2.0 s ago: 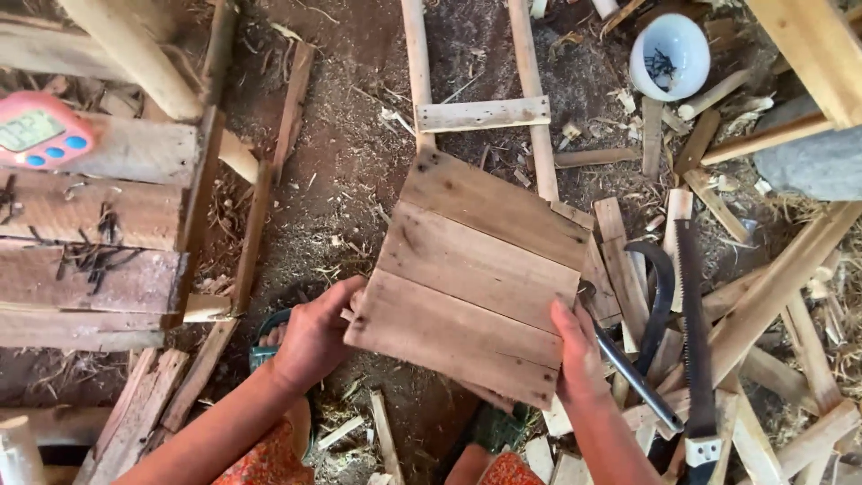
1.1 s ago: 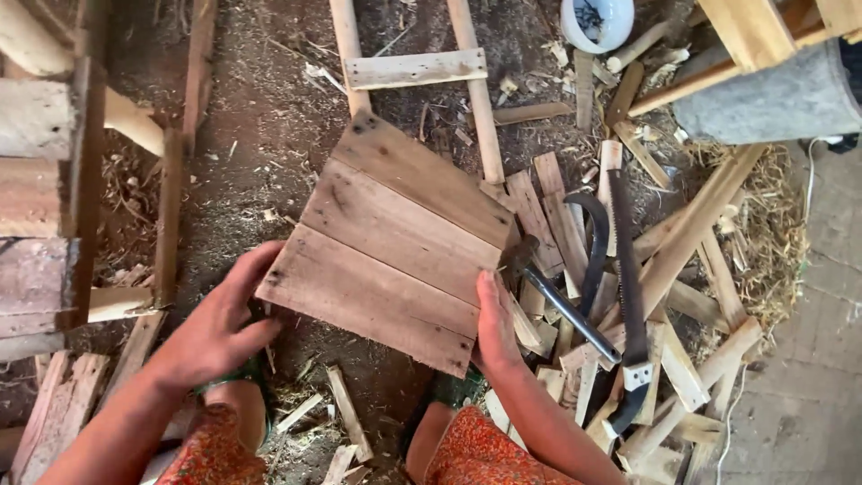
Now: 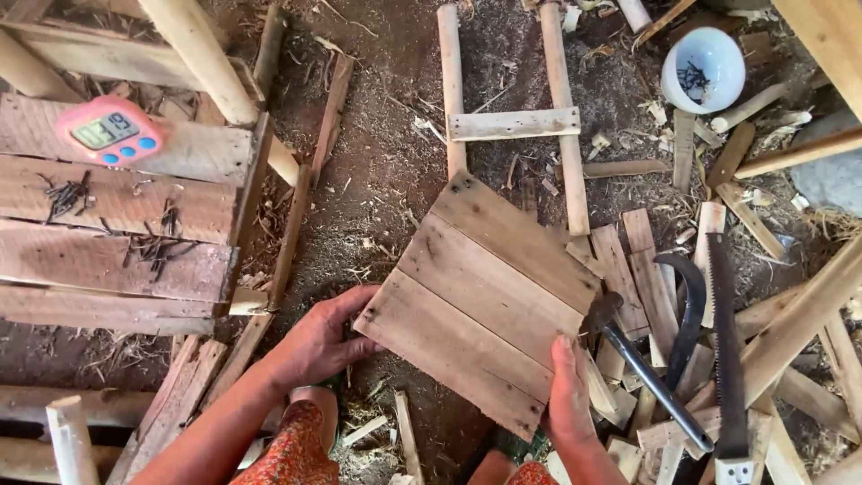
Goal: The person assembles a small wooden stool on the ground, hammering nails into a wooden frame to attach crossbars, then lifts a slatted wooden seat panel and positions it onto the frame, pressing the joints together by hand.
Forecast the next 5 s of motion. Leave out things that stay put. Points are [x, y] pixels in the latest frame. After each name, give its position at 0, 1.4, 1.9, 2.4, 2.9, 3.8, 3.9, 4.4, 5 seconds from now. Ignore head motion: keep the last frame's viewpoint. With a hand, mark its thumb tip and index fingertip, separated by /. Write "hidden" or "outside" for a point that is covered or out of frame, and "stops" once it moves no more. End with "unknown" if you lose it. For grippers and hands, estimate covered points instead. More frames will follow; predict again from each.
slatted wooden seat panel: [478, 304] [634, 314] [649, 298] stops
long H-shaped wooden leg frame: [513, 124] [513, 124] [510, 108] [504, 167] [481, 258] [485, 241] [486, 242] [490, 237] [471, 221]
short wooden leg frame with crossbar: hidden [487, 295] [529, 252] [577, 247] [577, 247] [482, 327] [488, 325] [489, 310] [460, 303]
left hand: [383, 350]/[395, 293] [388, 320]/[398, 277] [378, 283]/[384, 255] [380, 239]/[389, 248] [430, 218]/[416, 205] [433, 204]/[439, 188] [433, 200]/[437, 185] [445, 192]/[448, 173] [436, 175]/[427, 148]
right hand: [564, 343]/[546, 355] [673, 358]/[674, 363] [551, 185]/[572, 165] [532, 254]/[554, 227] [518, 268]/[515, 253] [479, 337]/[482, 328] [485, 335]/[487, 327] [495, 341]/[494, 328] [654, 355]/[668, 342]

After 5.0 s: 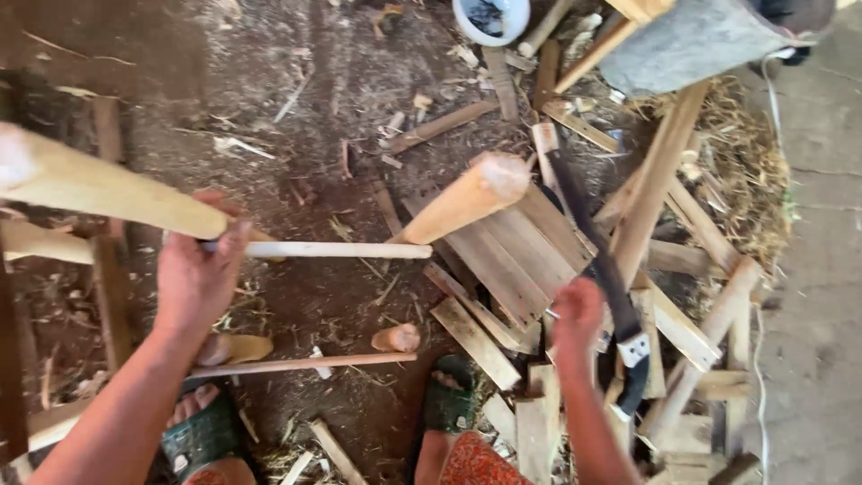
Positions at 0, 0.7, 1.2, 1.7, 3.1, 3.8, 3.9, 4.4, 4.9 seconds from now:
slatted wooden seat panel: [519, 249] [565, 285] [501, 365] [372, 310] [468, 269] [302, 241] [312, 238] [327, 226] [300, 245]
long H-shaped wooden leg frame: [326, 249] [330, 252] [335, 242] [346, 196] [201, 142] stops
short wooden leg frame with crossbar: [303, 364] [303, 364] [303, 364] hidden [270, 264] [282, 353] [284, 367] [294, 364] [304, 361]
left hand: [248, 225]/[227, 201] [243, 232]/[229, 216] [245, 235]/[231, 221] [229, 253]/[234, 218] [254, 308]/[251, 254] [236, 374]/[223, 312] [231, 373]/[217, 316] [231, 365]/[223, 309] [224, 381]/[230, 325]
right hand: [556, 303]/[564, 286] [625, 340]/[613, 325] [596, 384]/[587, 374] [499, 319]/[466, 307] [543, 298]/[520, 284] [364, 239]/[395, 217] [398, 229]/[397, 223] [417, 238]/[410, 230] [378, 249]/[371, 239]

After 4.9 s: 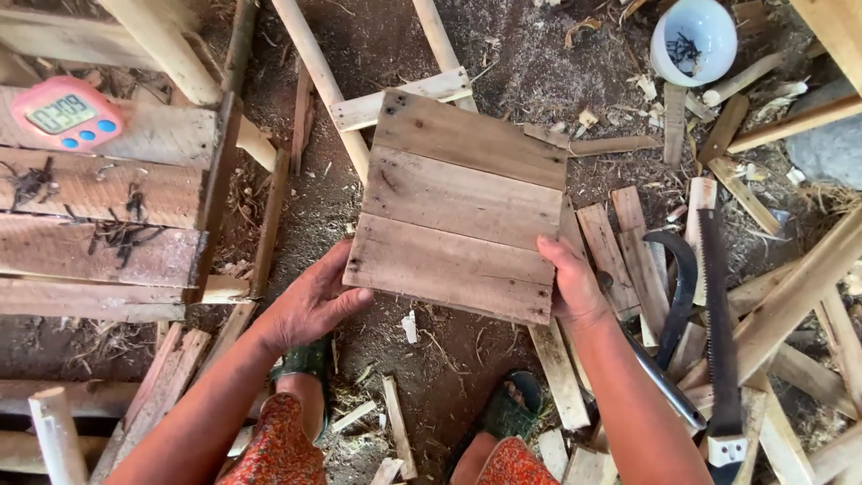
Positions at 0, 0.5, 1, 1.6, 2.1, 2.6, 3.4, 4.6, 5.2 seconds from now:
slatted wooden seat panel: [458, 209] [466, 215] [444, 192] [446, 197] [423, 224] [418, 256] [399, 261] [154, 278] [106, 274]
short wooden leg frame with crossbar: [448, 305] [451, 307] [427, 290] hidden hidden [416, 349] [411, 350] [268, 318] [245, 305]
left hand: [375, 297]/[384, 255] [364, 264]/[373, 238] [355, 257]/[362, 223] [355, 266]/[372, 237] [322, 303]/[345, 273] [323, 331]/[339, 300] [299, 369]/[297, 312] [214, 406]/[216, 359] [183, 412]/[186, 353]
right hand: [529, 235]/[519, 226] [551, 231]/[529, 230] [523, 262]/[522, 242] [514, 295]/[526, 259] [515, 294]/[506, 266] [506, 306]/[496, 279] [505, 325]/[493, 293] [253, 207]/[248, 197] [261, 206]/[253, 175]

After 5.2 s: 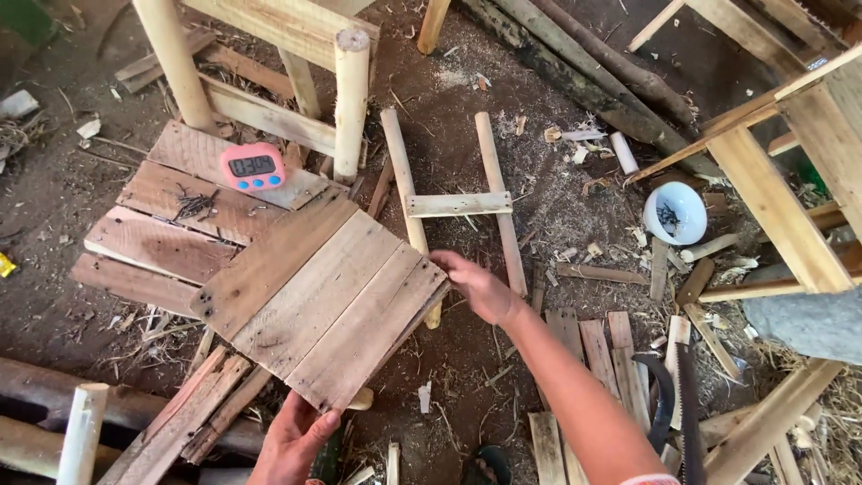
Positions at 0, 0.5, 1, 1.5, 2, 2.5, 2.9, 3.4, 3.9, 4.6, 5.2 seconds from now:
slatted wooden seat panel: [323, 296] [312, 290] [312, 291] [305, 290] [301, 281] [306, 283] [323, 279] [362, 267] [354, 267] [326, 276] [296, 285]
short wooden leg frame with crossbar: [399, 342] [390, 348] [385, 345] [378, 340] [370, 334] [372, 334] [379, 331] [406, 325] [415, 322] [393, 326] [373, 331]
left hand: [337, 417]/[328, 372] [330, 416]/[320, 376] [318, 408]/[311, 385] [292, 404]/[305, 403] [286, 397]/[295, 382] [277, 396]/[289, 398] [291, 377]/[264, 355] [464, 270]/[454, 253] [456, 260]/[446, 257] [340, 307]/[343, 313] [327, 420]/[293, 363]
right hand: [448, 277]/[426, 252] [441, 275]/[419, 252] [442, 290]/[419, 251] [446, 285]/[427, 255] [427, 280]/[413, 247] [414, 297]/[400, 251] [440, 284]/[430, 248] [450, 274]/[438, 248] [446, 273]/[436, 245] [450, 264]/[437, 237] [417, 264]/[404, 240]

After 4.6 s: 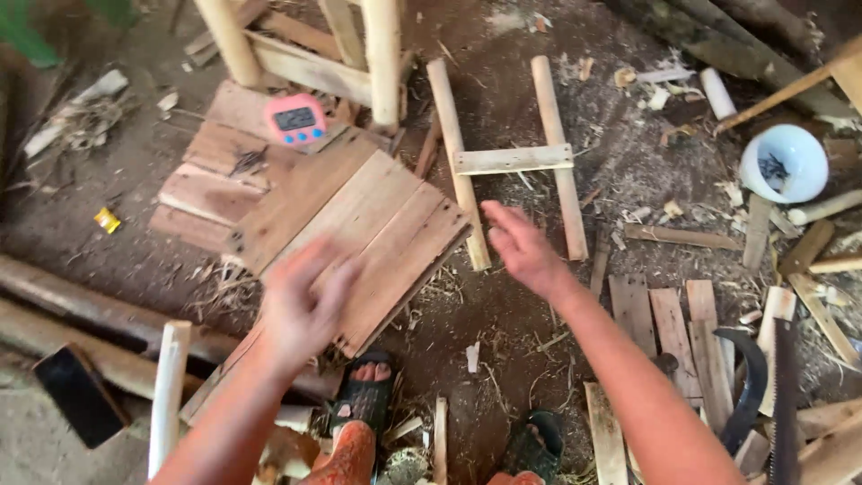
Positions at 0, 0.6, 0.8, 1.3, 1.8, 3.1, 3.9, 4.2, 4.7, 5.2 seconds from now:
slatted wooden seat panel: [350, 236] [335, 246] [341, 246] [344, 238] [357, 256] [357, 256] [359, 246] [359, 245] [358, 246] [352, 248]
short wooden leg frame with crossbar: [415, 290] [405, 295] [402, 296] [409, 292] [425, 299] [424, 310] [429, 308] [432, 303] [431, 301] [424, 305]
left hand: [362, 267]/[366, 273] [353, 373]/[334, 319] [357, 369]/[341, 330] [356, 367]/[342, 328] [201, 200]/[213, 199] [463, 225]/[470, 216] [496, 236]/[498, 236] stops
right hand: [491, 232]/[479, 203] [457, 232]/[446, 206] [460, 234]/[450, 209] [463, 230]/[454, 205] [498, 251]/[486, 225] [497, 249]/[483, 231] [500, 243]/[474, 230] [503, 243]/[479, 229] [490, 253]/[478, 226] [478, 264]/[475, 225]

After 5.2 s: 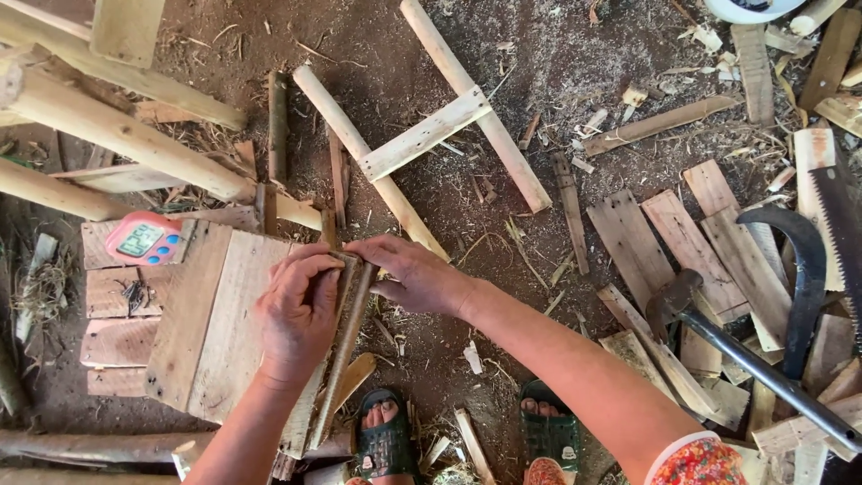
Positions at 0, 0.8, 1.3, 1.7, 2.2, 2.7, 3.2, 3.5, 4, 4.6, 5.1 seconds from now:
claw hammer with metal handle: [752, 364] [752, 364] [752, 364] [752, 364] [752, 364] [746, 355] [741, 345] [612, 375] [439, 395] [362, 397] [360, 390]
small dark nail: [342, 265] [342, 261] [332, 267] [340, 259] [340, 269] [340, 278] [341, 288] stops
left hand: [336, 266]/[339, 265] [340, 268]/[340, 261] [334, 263]/[331, 269] [334, 262]/[335, 265] [342, 272]/[336, 268] [336, 277]/[336, 266] [344, 293]/[344, 286] [345, 291]/[343, 284] [335, 293]/[335, 286] [342, 292]/[335, 290] [343, 293]/[336, 290]
right hand: [372, 285]/[342, 247] [369, 271]/[336, 236] [345, 278]/[335, 250] [353, 275]/[344, 243] [546, 295]/[532, 262] [732, 352]/[739, 315] [708, 351]/[712, 321] [587, 370]/[589, 344] [431, 381]/[420, 325] [355, 364]/[343, 313] [360, 363]/[342, 292]

